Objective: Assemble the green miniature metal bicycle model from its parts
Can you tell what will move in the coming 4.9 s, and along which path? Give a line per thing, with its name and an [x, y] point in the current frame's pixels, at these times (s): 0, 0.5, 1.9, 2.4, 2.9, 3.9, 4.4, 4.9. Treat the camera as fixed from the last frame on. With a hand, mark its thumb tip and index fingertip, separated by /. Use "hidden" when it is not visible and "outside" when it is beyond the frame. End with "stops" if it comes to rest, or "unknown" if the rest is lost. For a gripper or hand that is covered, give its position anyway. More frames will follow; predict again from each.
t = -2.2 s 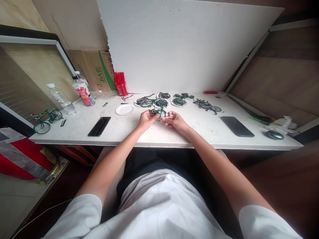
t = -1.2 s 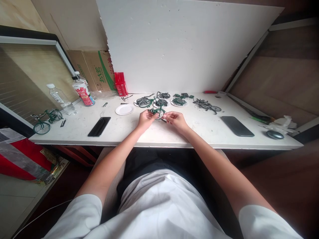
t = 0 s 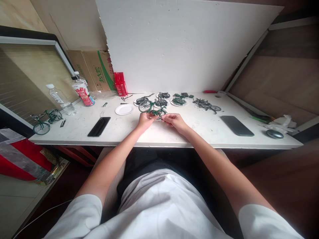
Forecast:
right hand: [162, 117]/[163, 120] [162, 117]/[163, 121] [162, 116]/[164, 121] [162, 116]/[164, 121] [161, 116]/[165, 122] [161, 122]/[159, 121] stops

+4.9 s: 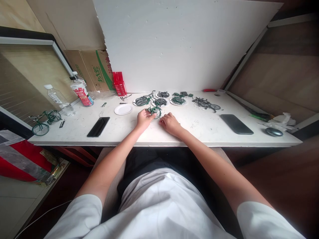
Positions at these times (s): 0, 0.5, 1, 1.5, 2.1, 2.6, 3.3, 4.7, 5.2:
right hand: [160, 123]/[160, 123] [164, 115]/[163, 117] [164, 114]/[164, 117] [163, 115]/[164, 117] [162, 114]/[163, 119] [162, 114]/[163, 119] [162, 115]/[164, 119] [162, 117]/[163, 121] [163, 115]/[164, 122]

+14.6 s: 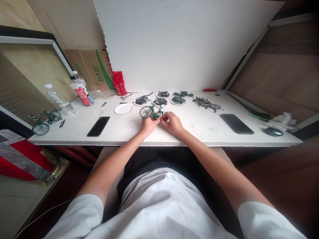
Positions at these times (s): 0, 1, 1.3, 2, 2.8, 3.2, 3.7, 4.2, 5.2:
left hand: [161, 118]/[157, 114] [160, 115]/[155, 112] [158, 114]/[154, 111] [159, 115]/[156, 113] [159, 114]/[157, 114] [160, 116]/[158, 114] [162, 116]/[158, 112] [159, 113]/[154, 110] [159, 115]/[154, 108]
right hand: [162, 120]/[163, 120] [164, 116]/[165, 116] [165, 113]/[165, 114] [163, 113]/[165, 118] [165, 111]/[164, 116] [163, 113]/[165, 116] [166, 110]/[165, 116] [160, 117]/[162, 114] [160, 117]/[161, 116]

